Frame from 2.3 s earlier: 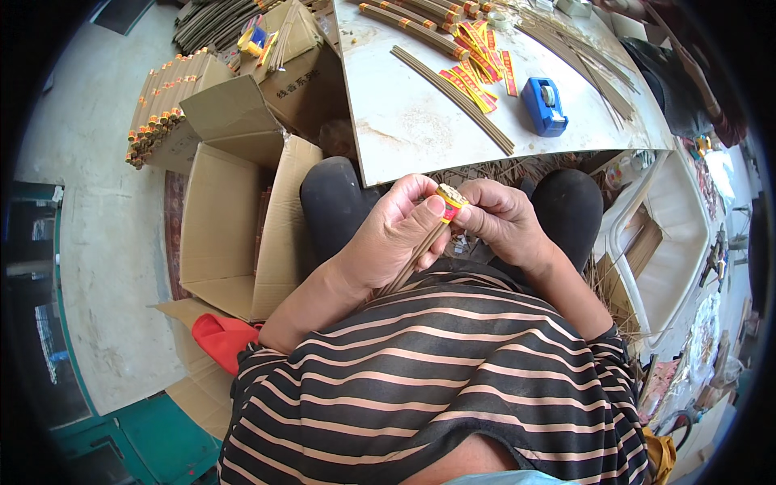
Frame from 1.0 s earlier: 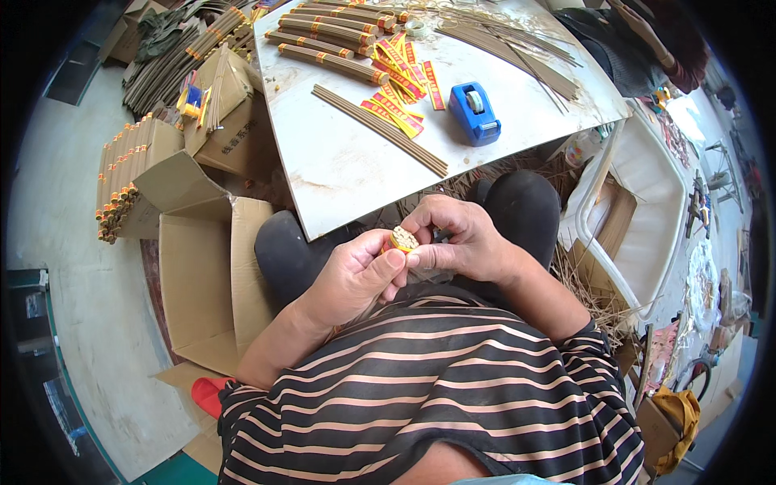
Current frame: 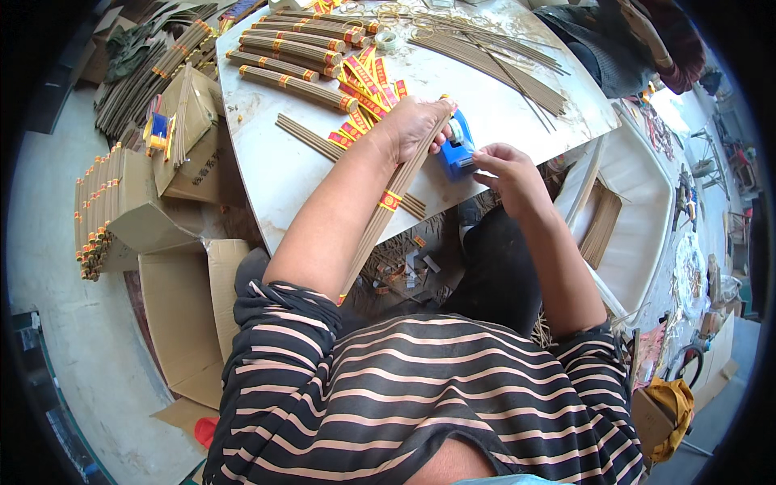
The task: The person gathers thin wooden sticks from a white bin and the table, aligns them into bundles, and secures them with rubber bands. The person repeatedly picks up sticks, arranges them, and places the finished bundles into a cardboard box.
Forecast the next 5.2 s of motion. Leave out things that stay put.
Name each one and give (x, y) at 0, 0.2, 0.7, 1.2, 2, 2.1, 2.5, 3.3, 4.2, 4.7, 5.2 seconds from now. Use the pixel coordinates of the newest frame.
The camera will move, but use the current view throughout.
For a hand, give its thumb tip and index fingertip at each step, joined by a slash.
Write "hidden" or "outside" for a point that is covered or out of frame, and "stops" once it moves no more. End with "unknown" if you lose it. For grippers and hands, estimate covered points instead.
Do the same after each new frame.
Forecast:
thin stick bundle with red-yellow labels: (390, 200) (391, 199) (392, 200) (333, 299) (311, 391) (311, 391) (324, 402) (347, 395) (330, 420) (200, 303) (214, 303)
strip of clear tape: (468, 160) (468, 173) (471, 172) (466, 216) (375, 280) hidden hidden hidden hidden hidden hidden
left hand: (454, 102)/(455, 118) (453, 101)/(454, 114) (454, 100)/(455, 114) (412, 168)/(414, 183) (387, 299)/(392, 280) (387, 301)/(391, 280) (389, 307)/(400, 292) (357, 302)/(401, 236) (320, 329)/(392, 238) (150, 221)/(157, 187) (120, 274)/(149, 233)
right hand: (473, 154)/(476, 160) (475, 172)/(477, 179) (470, 170)/(471, 176) (483, 220)/(482, 225) (379, 292)/(394, 290) (376, 289)/(395, 287) (383, 296)/(402, 287) (393, 321)/(407, 298) (365, 287)/(355, 289) (410, 228)/(410, 237) (321, 310)/(333, 289)

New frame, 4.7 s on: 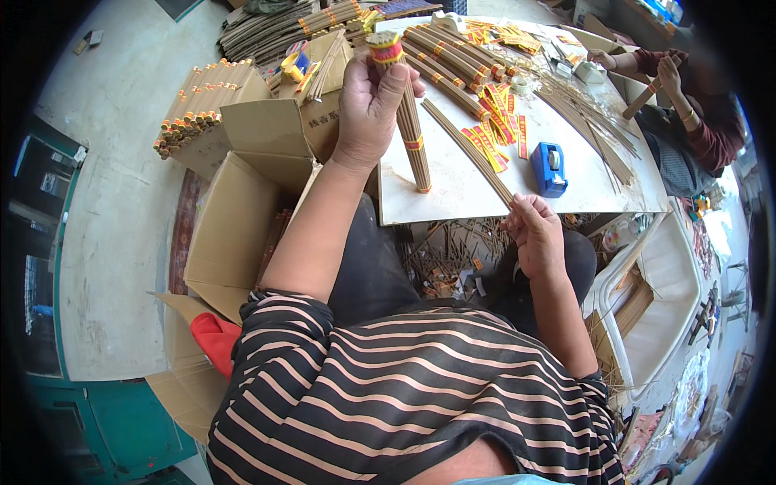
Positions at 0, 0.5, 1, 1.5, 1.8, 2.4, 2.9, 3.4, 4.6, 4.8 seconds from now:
thin stick bundle with red-yellow labels: (409, 127) (405, 142) (369, 142) (224, 194) (284, 233) (333, 248) (326, 264) (326, 264) hidden hidden
left hand: (403, 67)/(400, 61) (360, 72)/(382, 77) (396, 126)/(398, 139) (234, 155)/(229, 161) (295, 234)/(292, 232) (334, 255)/(332, 256) (306, 255)/(305, 259) (289, 258)/(286, 254) (442, 163)/(449, 158) (508, 181)/(514, 176)
right hand: (519, 196)/(515, 205) (429, 230)/(440, 224) (408, 231)/(422, 230) (413, 219)/(416, 216) (416, 225)/(424, 222) (417, 218)/(423, 218) (428, 215)/(432, 215) (429, 210)/(430, 210) (622, 239)/(630, 234) (593, 299)/(609, 305)

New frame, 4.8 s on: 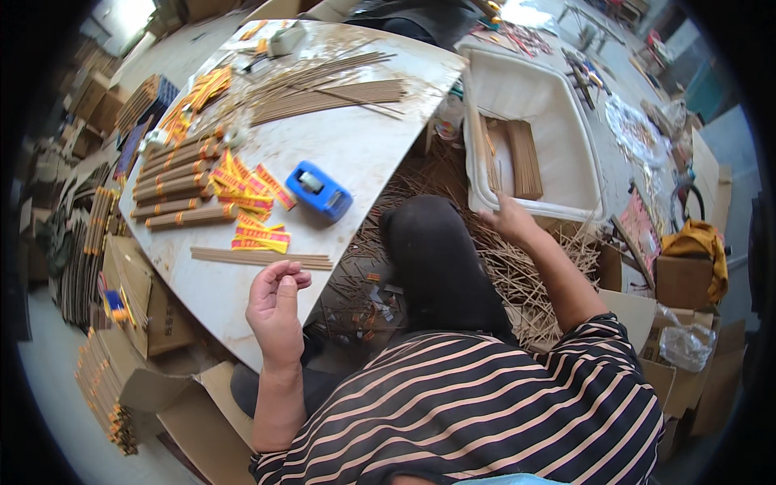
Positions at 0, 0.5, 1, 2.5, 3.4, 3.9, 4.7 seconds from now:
left hand: (289, 276)/(290, 262) (427, 207)/(431, 197) (505, 195)/(513, 180) (508, 190)/(518, 180) (519, 194)/(521, 183) stops
right hand: (480, 214)/(499, 197) (531, 164)/(531, 164) (496, 165)/(491, 165) (473, 178)/(490, 164) (474, 165)/(485, 174) (474, 157)/(475, 169) (475, 155)/(473, 165)

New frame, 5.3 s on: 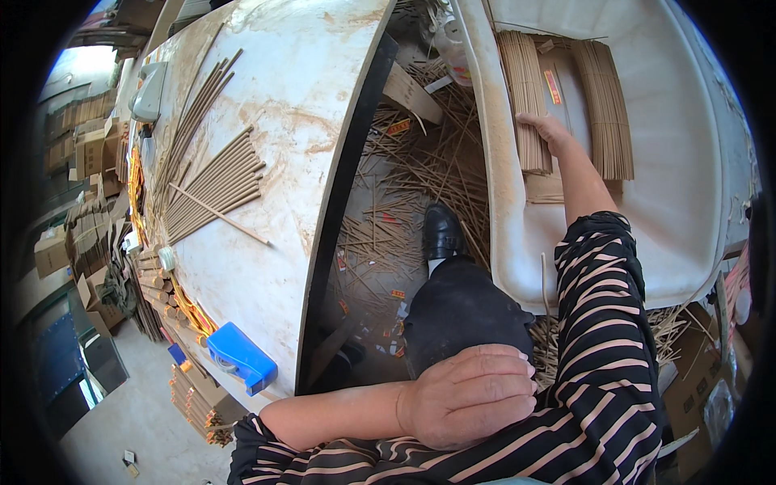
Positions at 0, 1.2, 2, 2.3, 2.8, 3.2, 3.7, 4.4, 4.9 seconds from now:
thick rubber-banded stick bundle: (527, 101) (533, 110) (530, 110) (535, 110) (533, 111) (535, 110) (535, 110) (537, 111) (547, 96)
right hand: (518, 116)/(521, 119) (528, 111)/(554, 123) (518, 128)/(546, 117) (526, 129)/(536, 117) (528, 119)/(538, 115) (528, 114)/(534, 119) (532, 111)/(527, 123) (532, 114)/(528, 122) (551, 106)/(545, 102)

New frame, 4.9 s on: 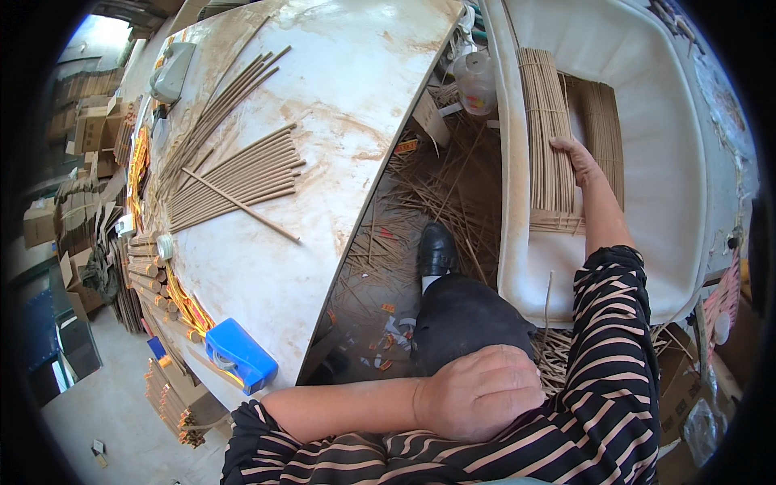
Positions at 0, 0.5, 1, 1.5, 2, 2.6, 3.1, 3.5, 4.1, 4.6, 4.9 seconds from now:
thick rubber-banded stick bundle: (549, 131) (611, 127) (681, 148) (160, 418) (168, 433) (161, 411) (159, 411) (160, 420) (162, 410) (160, 423) (159, 427)
small bunch of loose sticks: hidden (226, 372) (226, 372) (226, 372) (226, 372) (226, 372) (226, 372) (226, 372) (226, 372) (201, 394) (199, 374)
single thin wooden stick: hidden hidden hidden hidden hidden hidden hidden (188, 404) (543, 468) hidden hidden
left hand: (519, 404)/(539, 391) (517, 375)/(539, 378) (452, 447)/(457, 447) (150, 468)/(159, 436) (150, 452)/(145, 419) (159, 435)/(140, 408) (159, 433)/(140, 407) (157, 432)/(140, 406) (155, 424)/(144, 401) (157, 434)/(146, 413) (158, 439)/(146, 414)
right hand: (552, 141)/(546, 136) (630, 143)/(611, 134) (742, 186)/(700, 135) outside/(147, 427) (174, 437)/(165, 413) (186, 413)/(157, 389) (177, 410)/(155, 389) (166, 402)/(162, 393) (512, 461)/(526, 451) (236, 377)/(218, 366) (228, 330)/(218, 322)

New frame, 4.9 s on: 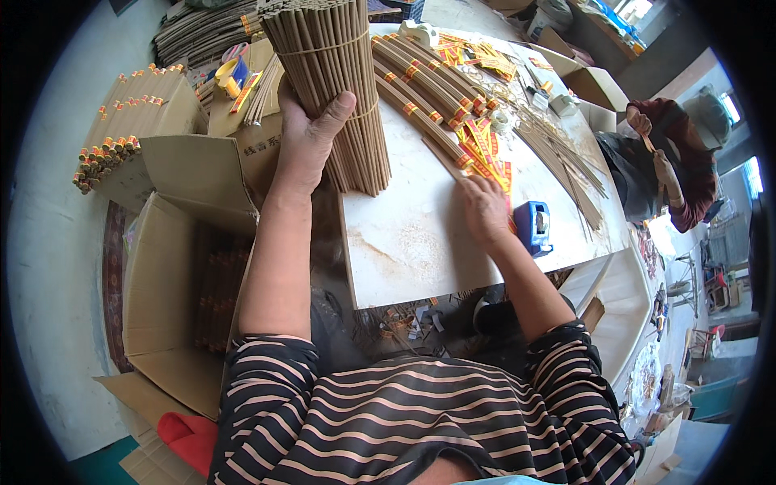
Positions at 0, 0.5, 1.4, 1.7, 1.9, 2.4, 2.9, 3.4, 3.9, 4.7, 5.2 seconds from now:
thick rubber-banded stick bundle: (339, 95) (341, 93) (340, 82) (342, 82) (343, 83) (342, 86) (387, 80) (388, 84) (384, 87) (394, 90) (398, 98)
small bunch of loose sticks: (461, 179) (482, 179) (459, 161) (459, 161) (459, 161) (459, 161) (459, 161) (459, 161) (459, 161) (459, 161) hidden
pile of red-yellow paper labels: (487, 160) (497, 150) (497, 142) stops
stack of labeled stick bundles: (427, 90) (427, 90) (428, 74) (425, 74) (427, 74) (469, 80) stops
left hand: (356, 95)/(315, 62) (359, 96)/(313, 64) (363, 96)/(314, 64) (370, 99)/(314, 61) (377, 104)/(313, 66) (375, 109)/(314, 65) (395, 106)/(362, 52) (394, 100)/(367, 53) (384, 56)/(364, 22) (405, 80)/(385, 29) (416, 108)/(400, 54)
right hand: (466, 194)/(462, 180) (488, 186)/(485, 175) (446, 97)/(459, 92) (423, 100)/(435, 81) (422, 119)/(425, 93) (410, 101)/(413, 78) (378, 145)/(401, 86) (386, 138)/(400, 76) (388, 86)/(396, 43) (401, 95)/(411, 38) (390, 122)/(414, 59)

